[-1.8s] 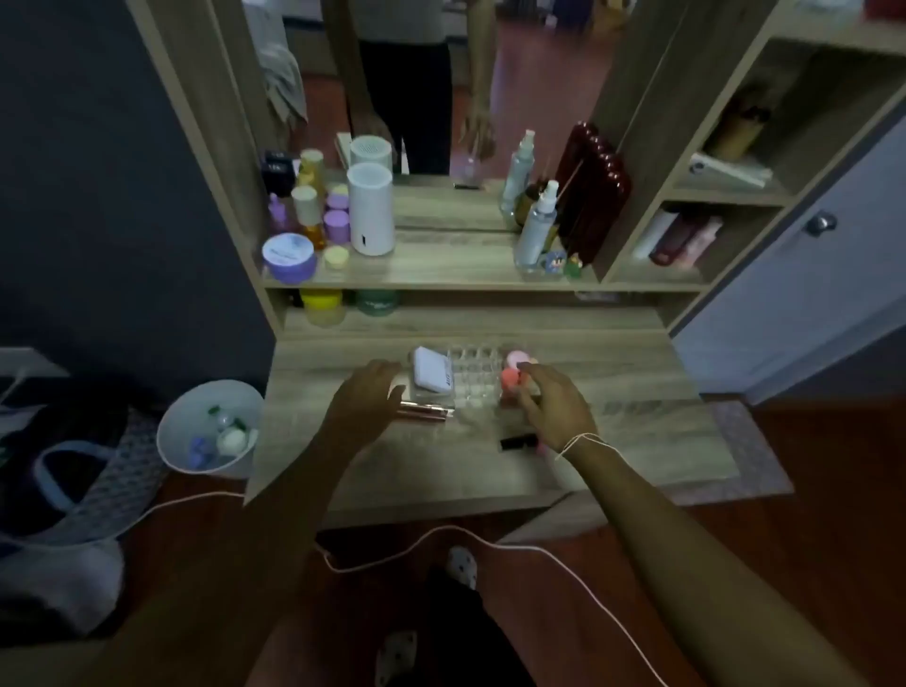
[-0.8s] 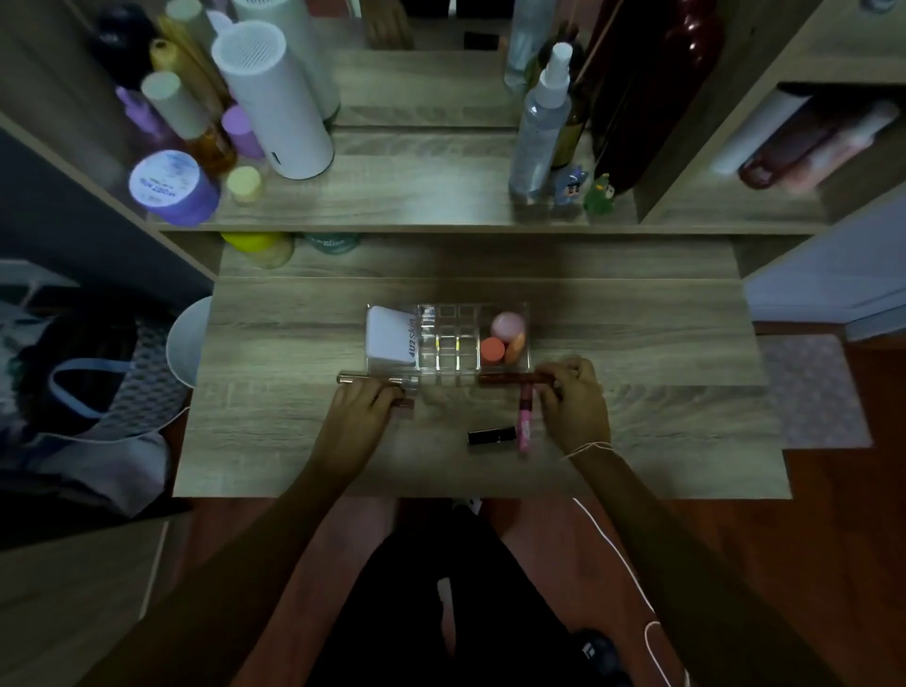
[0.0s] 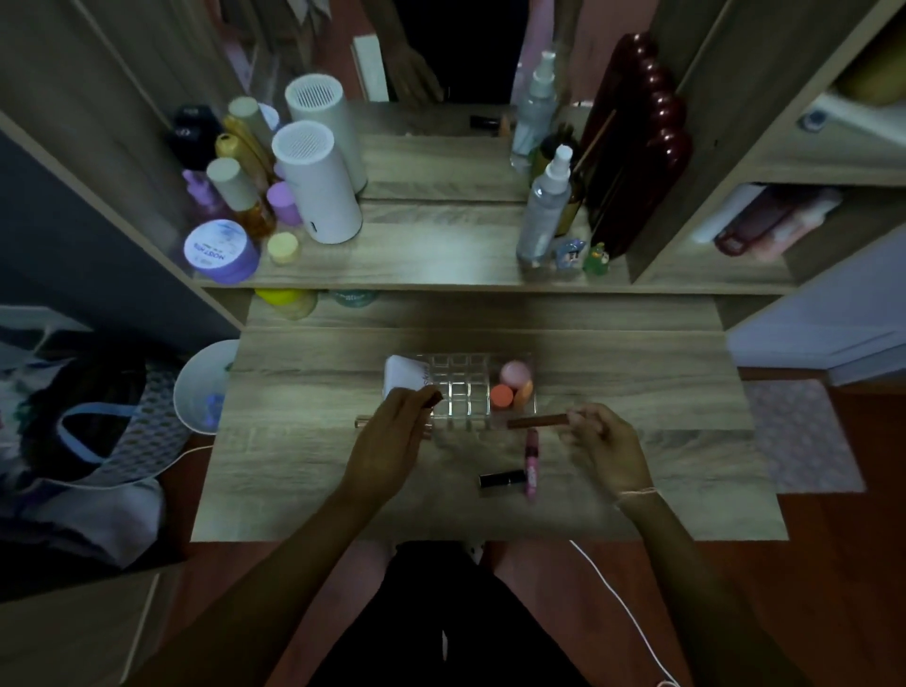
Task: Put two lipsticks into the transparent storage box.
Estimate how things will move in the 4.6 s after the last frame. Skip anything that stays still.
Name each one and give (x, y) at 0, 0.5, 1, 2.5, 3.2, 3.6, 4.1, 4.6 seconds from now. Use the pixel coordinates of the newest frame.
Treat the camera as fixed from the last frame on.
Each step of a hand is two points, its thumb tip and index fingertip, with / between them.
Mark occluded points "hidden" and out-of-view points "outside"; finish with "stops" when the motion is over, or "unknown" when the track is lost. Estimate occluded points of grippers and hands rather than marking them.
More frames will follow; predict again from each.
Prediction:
short brown lipstick: (430, 401) (433, 378) (426, 346) (443, 348) (438, 354) stops
long reddish-brown lipstick: (539, 421) (549, 407) (492, 347) (467, 346) (463, 352) stops
left hand: (427, 411)/(436, 389) (427, 387)/(443, 359) (423, 349)/(426, 342) (445, 359)/(444, 345) (436, 373)/(436, 333) (436, 378)/(422, 333) (445, 421)/(443, 395) (485, 487)/(490, 458)
right hand: (569, 417)/(567, 417) (568, 391)/(548, 382) (494, 336)/(495, 329) (461, 358)/(459, 334) (455, 365)/(460, 335) (459, 370)/(486, 329) (571, 413)/(583, 397) (537, 482)/(548, 463)

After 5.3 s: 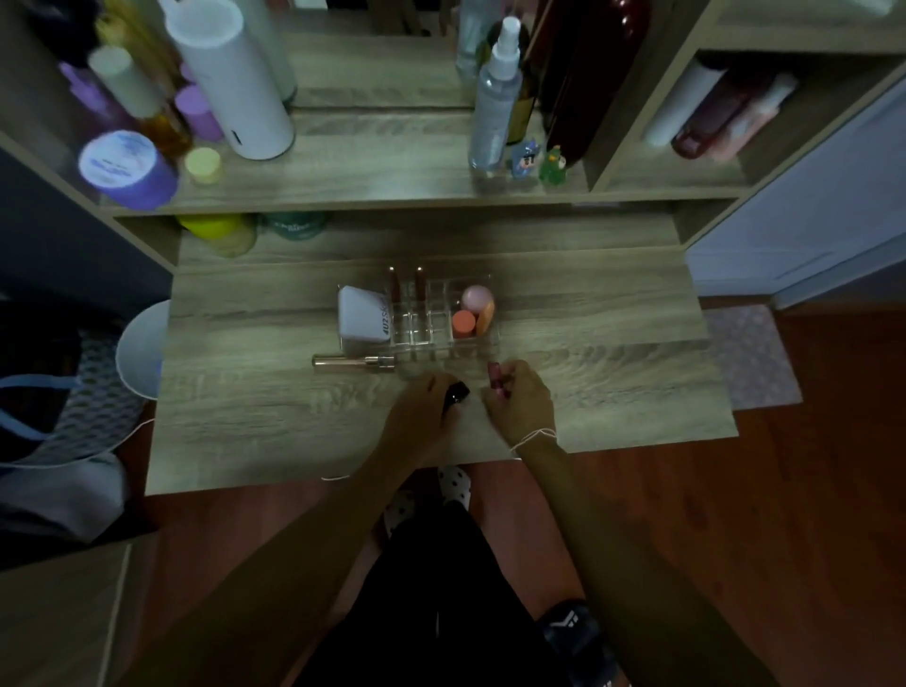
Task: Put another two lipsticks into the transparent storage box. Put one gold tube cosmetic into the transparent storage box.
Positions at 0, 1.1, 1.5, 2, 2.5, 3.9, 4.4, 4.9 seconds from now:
black lipstick: (454, 395) (392, 299) (397, 305) (400, 314) stops
pink lipstick: (497, 378) (455, 269) (444, 274) stops
gold cosmetic tube: (354, 363) (354, 363) (354, 363) (354, 363) (354, 363) (361, 390) (438, 330) (437, 316)
left hand: (453, 405)/(452, 383) (394, 303)/(392, 289) (395, 307)/(394, 294) (386, 317)/(392, 303) (385, 313)/(386, 295) (314, 407)/(280, 387) (397, 404)/(386, 359) (418, 395)/(401, 351)
right hand: (489, 392)/(499, 383) (448, 280)/(450, 260) (443, 289)/(438, 272) (443, 290)/(439, 272) (443, 291)/(442, 270) (380, 404)/(377, 391) (435, 341)/(425, 320) (416, 319)/(423, 311)

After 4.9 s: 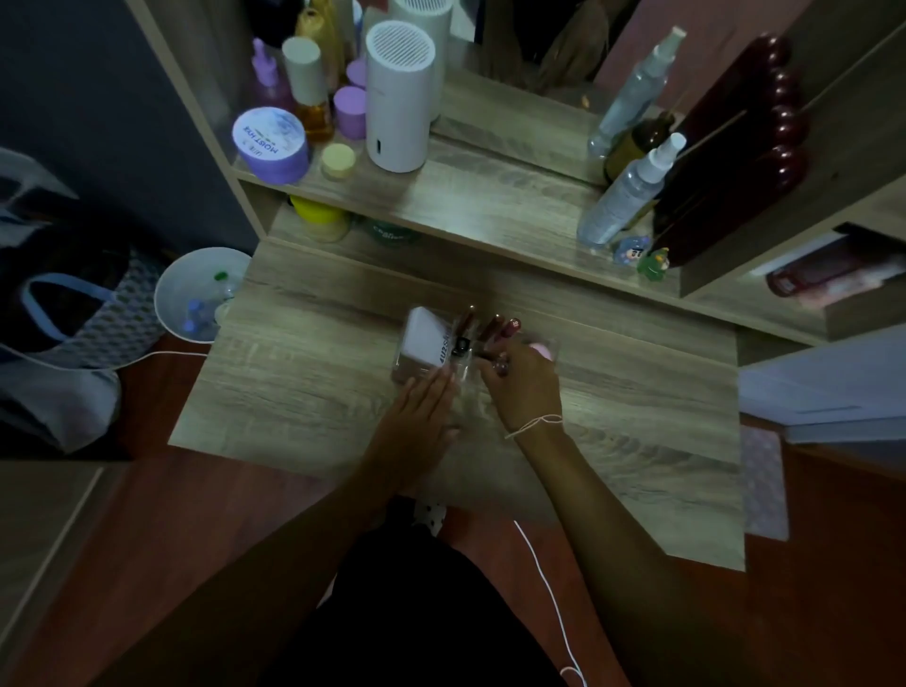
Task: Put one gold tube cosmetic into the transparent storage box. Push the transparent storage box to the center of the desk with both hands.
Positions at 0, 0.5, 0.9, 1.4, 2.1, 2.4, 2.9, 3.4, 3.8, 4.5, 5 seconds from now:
transparent storage box: (471, 364) (471, 364) (471, 364) (471, 364) (471, 364) (471, 364) (478, 357) (492, 359) (538, 367) (637, 381) (659, 367)
gold cosmetic tube: (497, 363) (489, 344) stops
left hand: (454, 432)/(450, 383) (454, 436)/(452, 382) (455, 436)/(453, 380) (466, 410)/(462, 362) (427, 411)/(409, 360) (410, 418)/(382, 375) (420, 410)/(390, 371) (433, 407)/(404, 368) (470, 421)/(453, 367) (558, 431)/(557, 379) (585, 420)/(582, 370)
right hand: (482, 362)/(490, 357) (481, 347)/(484, 341) (482, 351)/(488, 342) (515, 358)/(527, 324) (546, 377)/(575, 347) (510, 441)/(546, 406) (497, 436)/(532, 399) (507, 434)/(545, 401) (547, 440)/(585, 413) (642, 445)/(680, 425) (661, 428)/(698, 409)

